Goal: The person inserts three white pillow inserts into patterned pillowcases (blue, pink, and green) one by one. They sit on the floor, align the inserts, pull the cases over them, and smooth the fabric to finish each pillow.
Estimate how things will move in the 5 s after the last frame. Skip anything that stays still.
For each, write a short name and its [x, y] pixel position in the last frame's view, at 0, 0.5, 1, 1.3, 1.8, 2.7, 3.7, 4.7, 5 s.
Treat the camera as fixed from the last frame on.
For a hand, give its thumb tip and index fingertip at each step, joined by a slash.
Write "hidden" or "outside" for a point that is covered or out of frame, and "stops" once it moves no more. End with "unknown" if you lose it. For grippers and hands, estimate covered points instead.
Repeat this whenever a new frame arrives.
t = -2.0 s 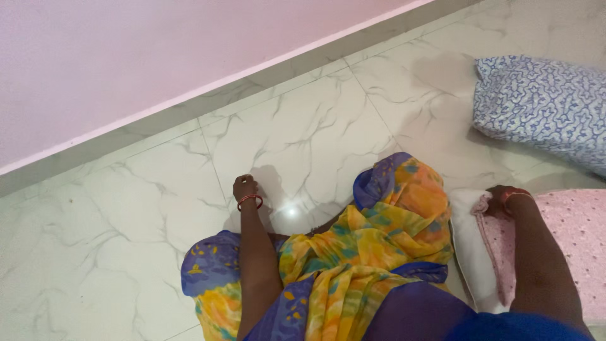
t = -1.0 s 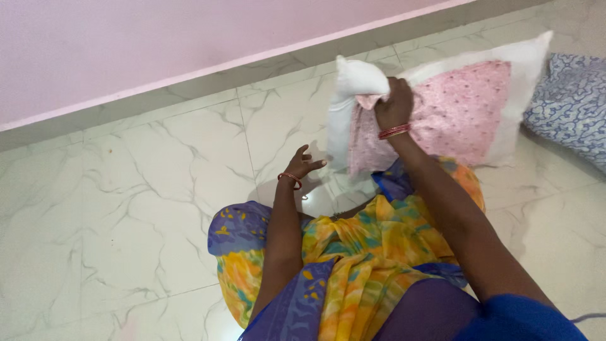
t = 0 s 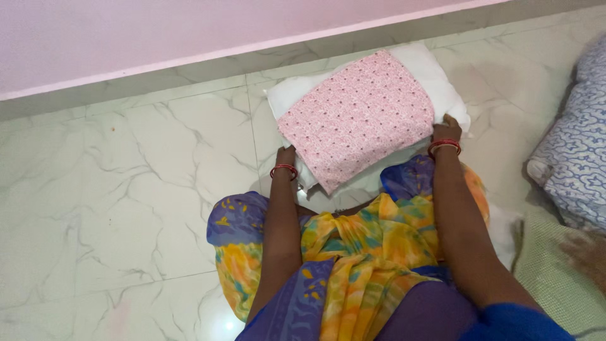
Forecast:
white pillow insert: [367, 114] [338, 115] [371, 112] [371, 112] [371, 112] [371, 112] [371, 112] [408, 123] [431, 116]
pink floral pillowcase: [355, 118] [323, 119] [317, 122] [310, 123] [301, 132] [337, 136] [305, 150] [225, 135] [229, 134]
left hand: [293, 141]/[294, 147] [258, 137]/[247, 127] [360, 167]/[350, 141] [337, 146]/[335, 138] [328, 142]/[321, 131] [281, 138]/[287, 148] [155, 142]/[169, 132] [263, 132]/[252, 129] [294, 169]/[280, 162]
right hand: [434, 118]/[444, 108] [407, 125]/[409, 124] [376, 143]/[380, 140] [347, 168]/[347, 165] [338, 170]/[339, 165] [405, 121]/[420, 118] [425, 106]/[428, 120] [331, 186]/[318, 157] [359, 151]/[356, 126]

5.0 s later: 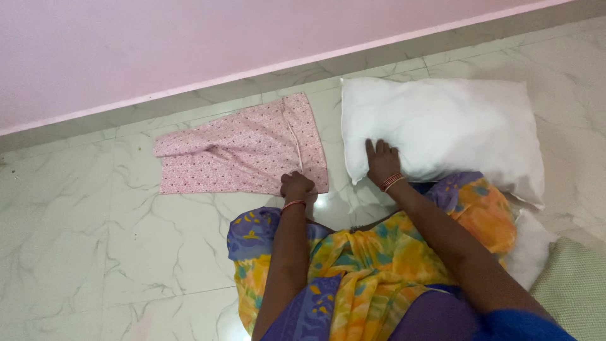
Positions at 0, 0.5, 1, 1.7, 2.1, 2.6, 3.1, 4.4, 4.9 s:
white pillow insert: [443, 131] [440, 134] [388, 161] [431, 139] [458, 142] [452, 136] [452, 137] [428, 136] [402, 144]
pink floral pillowcase: [246, 152] [258, 157] [249, 158] [249, 158] [257, 158] [277, 160] [281, 167] [276, 165] [262, 170]
left hand: [309, 184]/[295, 177] [322, 160]/[321, 166] [306, 160]/[308, 151] [316, 159]/[317, 154] [345, 177]/[332, 161] [354, 185]/[346, 167] [342, 184]/[331, 184] [315, 160]/[313, 160] [299, 155]/[300, 151]
right hand: [373, 165]/[369, 140] [396, 158]/[392, 141] [350, 217]/[340, 182] [383, 161]/[379, 131] [403, 145]/[406, 119] [390, 152]/[391, 123] [384, 154]/[384, 126] [377, 154]/[374, 127] [352, 162]/[348, 138]

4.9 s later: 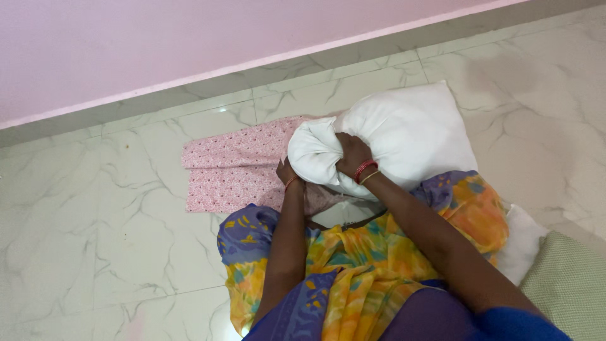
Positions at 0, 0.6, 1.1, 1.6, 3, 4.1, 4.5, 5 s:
white pillow insert: [390, 140] [393, 136] [392, 143] [387, 148] [393, 148] [357, 123] [341, 168] [341, 188]
pink floral pillowcase: [251, 169] [288, 159] [280, 159] [280, 157] [302, 164] [278, 128] [255, 106] [266, 122]
left hand: [289, 153]/[291, 149] [358, 170]/[356, 147] [335, 160]/[322, 140] [337, 163]/[321, 143] [363, 145]/[365, 135] [323, 176]/[303, 166] [302, 157]/[263, 140] [307, 161]/[305, 142]
right hand: [341, 159]/[337, 135] [333, 184]/[326, 165] [349, 130]/[348, 104] [353, 130]/[372, 111] [358, 165]/[363, 143] [360, 131]/[357, 123] [330, 136]/[320, 113] [321, 168]/[318, 137]

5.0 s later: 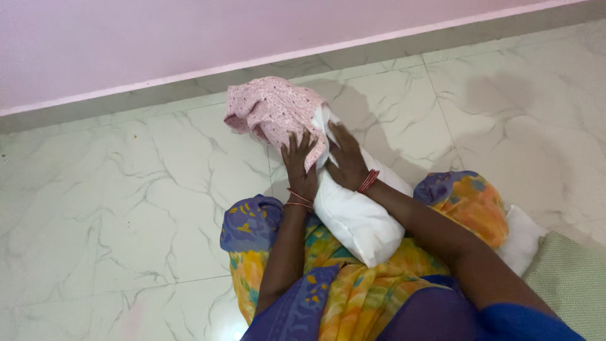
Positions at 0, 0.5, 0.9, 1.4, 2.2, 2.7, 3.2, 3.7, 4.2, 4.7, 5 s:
white pillow insert: [346, 185] [354, 193] [350, 198] [347, 192] [359, 175] [353, 184] [355, 187] [357, 190] [359, 183] [360, 174] [361, 170]
pink floral pillowcase: [276, 114] [286, 158] [275, 157] [272, 152] [314, 105] [297, 118] [308, 117] [308, 122] [325, 115] [335, 109] [337, 108]
left hand: [313, 156]/[312, 137] [354, 205]/[367, 196] [332, 200]/[334, 188] [327, 196]/[318, 193] [312, 162]/[303, 152] [339, 133]/[339, 124] [349, 156]/[353, 145] [361, 163]/[363, 153] [366, 172]/[368, 163] [309, 151]/[299, 151] [305, 150]/[308, 155]
right hand: [326, 164]/[325, 133] [307, 192]/[297, 168] [319, 176]/[315, 151] [352, 160]/[358, 165] [351, 196]/[344, 180] [341, 224]/[330, 209] [351, 214]/[354, 189] [345, 206]/[343, 187] [354, 187]/[363, 173] [342, 219]/[345, 178] [351, 231]/[334, 195]

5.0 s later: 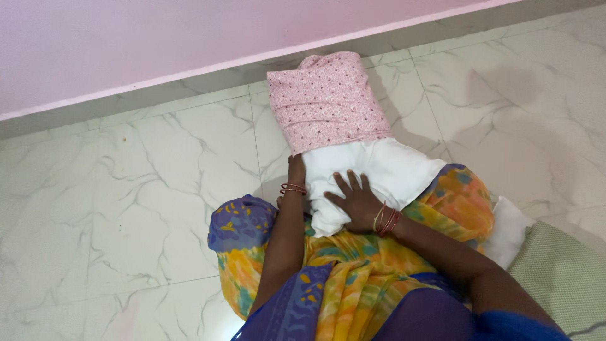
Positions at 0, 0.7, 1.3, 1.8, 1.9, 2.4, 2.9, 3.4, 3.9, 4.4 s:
white pillow insert: [352, 166] [352, 138] [373, 139] [361, 157] [362, 151] [331, 159] [307, 141] [315, 149] [318, 165] [344, 153]
pink floral pillowcase: [327, 104] [330, 85] [326, 96] [313, 111] [310, 114] [304, 111] [292, 101] [304, 109] [322, 120] [324, 118]
left hand: [296, 147]/[299, 153] [308, 151]/[311, 155] [336, 176]/[333, 193] [320, 172]/[327, 181] [329, 175]/[331, 180] [349, 190]/[336, 147] [303, 163]/[279, 139] [332, 155]/[336, 136] [356, 163]/[356, 145] [361, 195]/[359, 173]
right hand: [344, 228]/[326, 192] [357, 163]/[359, 137] [327, 144]/[326, 136] [310, 183]/[310, 176] [332, 169]/[333, 162] [362, 152]/[363, 142] [338, 152]/[346, 147] [344, 174]/[358, 183] [377, 167]/[387, 180] [391, 151]/[401, 165]

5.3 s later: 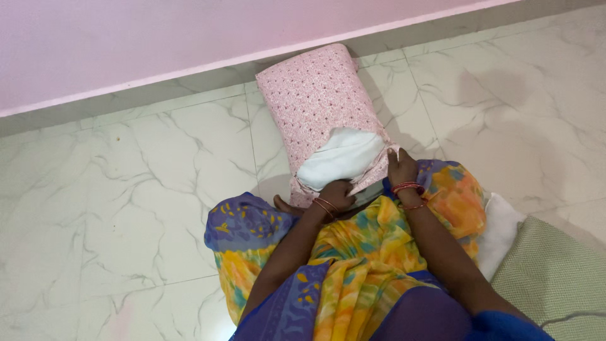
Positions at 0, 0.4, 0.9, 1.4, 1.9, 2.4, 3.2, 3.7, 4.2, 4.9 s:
pink floral pillowcase: [320, 118] [324, 116] [321, 119] [317, 124] [324, 139] [316, 143] [319, 141] [320, 138] [323, 138] [330, 141]
left hand: [355, 199]/[349, 195] [342, 180]/[344, 172] [316, 160]/[311, 155] [356, 187]/[353, 173] [330, 146]/[301, 114] [328, 176]/[297, 139] [329, 175]/[299, 134] [320, 156]/[296, 131] [307, 157]/[261, 135] [313, 164]/[269, 138]
right hand: [388, 150]/[396, 151] [371, 178]/[362, 165] [366, 142]/[379, 132] [358, 164]/[351, 158] [371, 177]/[364, 176] [353, 176]/[345, 150] [353, 166]/[346, 144] [354, 167]/[349, 132] [354, 139]/[367, 124] [326, 124]/[341, 100]

